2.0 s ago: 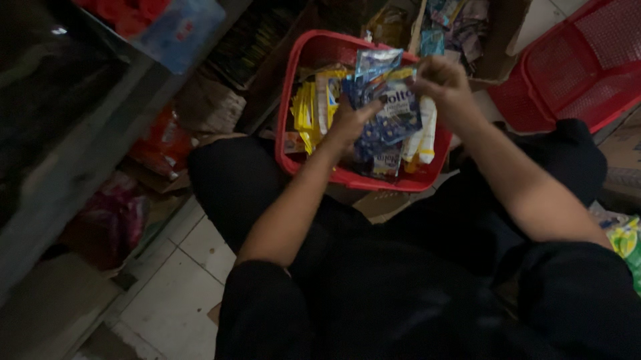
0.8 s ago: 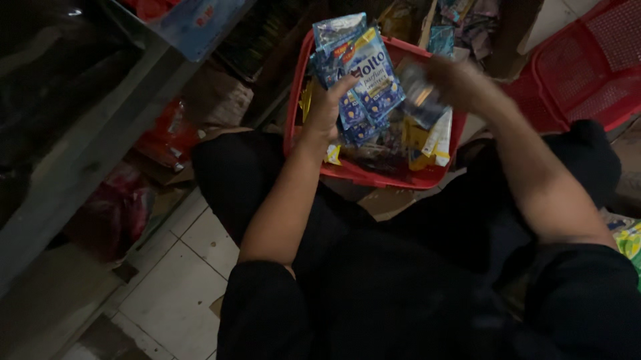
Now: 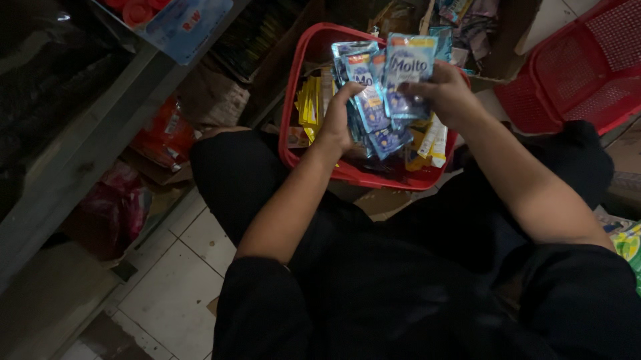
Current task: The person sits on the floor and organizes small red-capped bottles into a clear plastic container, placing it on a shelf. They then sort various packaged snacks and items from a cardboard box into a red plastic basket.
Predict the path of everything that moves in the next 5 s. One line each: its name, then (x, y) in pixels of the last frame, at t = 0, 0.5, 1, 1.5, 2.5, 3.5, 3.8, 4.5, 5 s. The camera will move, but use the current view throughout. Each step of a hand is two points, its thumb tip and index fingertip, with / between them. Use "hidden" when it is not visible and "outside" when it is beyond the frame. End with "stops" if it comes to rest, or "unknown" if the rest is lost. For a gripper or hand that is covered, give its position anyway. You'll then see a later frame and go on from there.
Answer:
bunch of blue Molto sachets: (367, 98) (365, 97) (347, 84) (347, 80) (337, 70) (391, 102) (376, 87) (375, 93) (370, 92)
stack of blue Molto sachets: (409, 76) (410, 76) (399, 98) (400, 91) (389, 111) (450, 74) (452, 51) (450, 46) (418, 93)
left hand: (361, 86)/(374, 84) (370, 91)/(379, 88) (359, 83)/(357, 73) (362, 83)/(361, 78) (346, 77)/(345, 72) (384, 104)/(371, 103) (373, 95)/(378, 93) (368, 92)/(379, 88) (377, 94)/(377, 85)
right hand: (410, 88)/(409, 75) (410, 87)/(409, 77) (398, 105)/(395, 98) (398, 98)/(397, 89) (393, 115)/(387, 101) (453, 89)/(450, 76) (449, 61)/(446, 54) (450, 58)/(442, 50) (421, 94)/(417, 82)

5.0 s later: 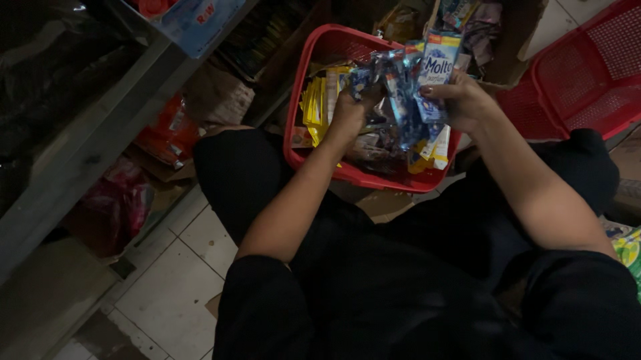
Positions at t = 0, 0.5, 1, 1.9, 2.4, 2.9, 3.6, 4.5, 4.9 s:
bunch of blue Molto sachets: (373, 88) (381, 94) (367, 84) (386, 100) (390, 118) (403, 113) (402, 107) (367, 88) (401, 100)
stack of blue Molto sachets: (423, 90) (411, 120) (437, 97) (383, 159) (414, 153) (414, 153) (414, 153) hidden hidden
left hand: (381, 90)/(381, 81) (359, 74)/(381, 79) (364, 82)/(370, 76) (377, 87)/(384, 93) (368, 78)/(386, 98) (385, 96)/(382, 94) (395, 102)/(387, 93) (355, 70)/(362, 69) (404, 113)/(398, 88)
right hand: (425, 91)/(421, 79) (419, 128)/(411, 111) (440, 100)/(432, 79) (408, 160)/(387, 156) (409, 150)/(399, 132) (408, 107)/(409, 91) (404, 111)/(412, 78) (414, 88)/(396, 86) (439, 86)/(399, 91)

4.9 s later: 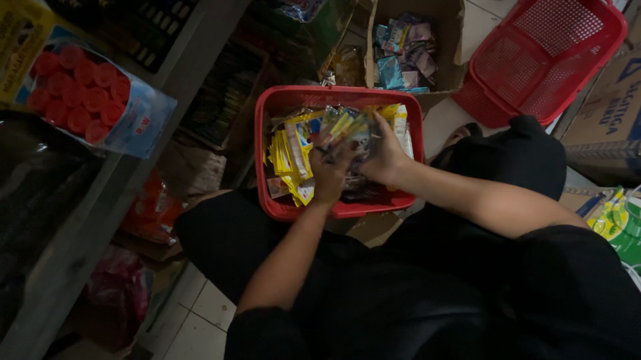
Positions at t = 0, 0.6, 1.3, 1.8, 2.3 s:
bunch of blue Molto sachets: (347, 135) (337, 136) (316, 150) (328, 137) (334, 123)
left hand: (350, 147)/(339, 126) (343, 140)/(333, 127) (298, 140)/(294, 134) (313, 133)/(307, 129) (328, 125)/(324, 125)
right hand: (377, 112)/(345, 126) (369, 118)/(344, 133) (340, 163)/(340, 135) (348, 141)/(348, 131) (348, 119)/(353, 104)

